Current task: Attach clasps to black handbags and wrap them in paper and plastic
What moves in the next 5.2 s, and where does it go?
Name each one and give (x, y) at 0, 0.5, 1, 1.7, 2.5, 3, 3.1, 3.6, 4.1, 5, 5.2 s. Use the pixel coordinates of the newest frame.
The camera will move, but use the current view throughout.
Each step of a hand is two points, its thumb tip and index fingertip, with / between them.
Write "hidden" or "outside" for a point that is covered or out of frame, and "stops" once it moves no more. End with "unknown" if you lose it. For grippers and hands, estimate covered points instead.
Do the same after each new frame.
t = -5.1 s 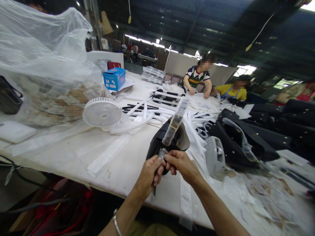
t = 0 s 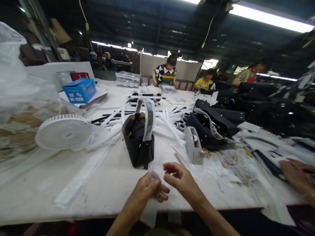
small clear plastic sleeve: (153, 195) (139, 197) (130, 195) (130, 202) (129, 204) (131, 202) stops
left hand: (161, 178)/(161, 179) (143, 177)/(139, 185) (133, 176)/(131, 183) (135, 191)/(136, 195) (134, 192)/(134, 195) (136, 185)/(136, 189) (135, 186)/(135, 190) (132, 186)/(131, 194) (133, 190)/(135, 197) (133, 191)/(135, 195) (133, 190)/(136, 194)
right hand: (164, 177)/(163, 168) (147, 161)/(149, 166) (142, 161)/(148, 161) (145, 155)/(147, 155) (144, 158)/(146, 158) stops

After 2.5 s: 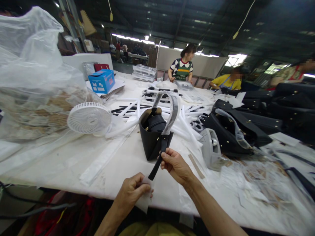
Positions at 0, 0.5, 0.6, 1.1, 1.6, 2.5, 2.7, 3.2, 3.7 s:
small clear plastic sleeve: (144, 196) (146, 194) (146, 194) (145, 193) (146, 195) (146, 195) (147, 194) (151, 188) (160, 157)
left hand: (149, 186)/(148, 188) (151, 179)/(151, 183) (150, 179)/(149, 184) (147, 179)/(146, 187) (148, 183)/(149, 189) (147, 184)/(149, 188) (148, 183)/(150, 187) (153, 164)/(155, 171) (158, 139)/(158, 143)

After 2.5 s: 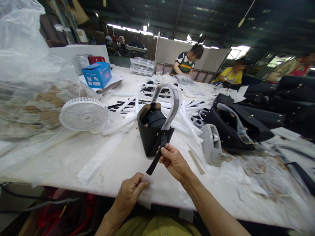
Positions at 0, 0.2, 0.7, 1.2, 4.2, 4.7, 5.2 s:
small clear plastic sleeve: (146, 192) (146, 192) (150, 186) (159, 155) hidden hidden hidden
left hand: (146, 181)/(149, 185) (147, 181)/(149, 184) (153, 162)/(154, 168) (158, 136)/(158, 140) unknown
right hand: (162, 149)/(161, 149) (160, 151)/(161, 150) (156, 153)/(160, 156) (166, 149)/(161, 155) (173, 137)/(173, 140) (223, 146)/(220, 146) (225, 142)/(225, 141)

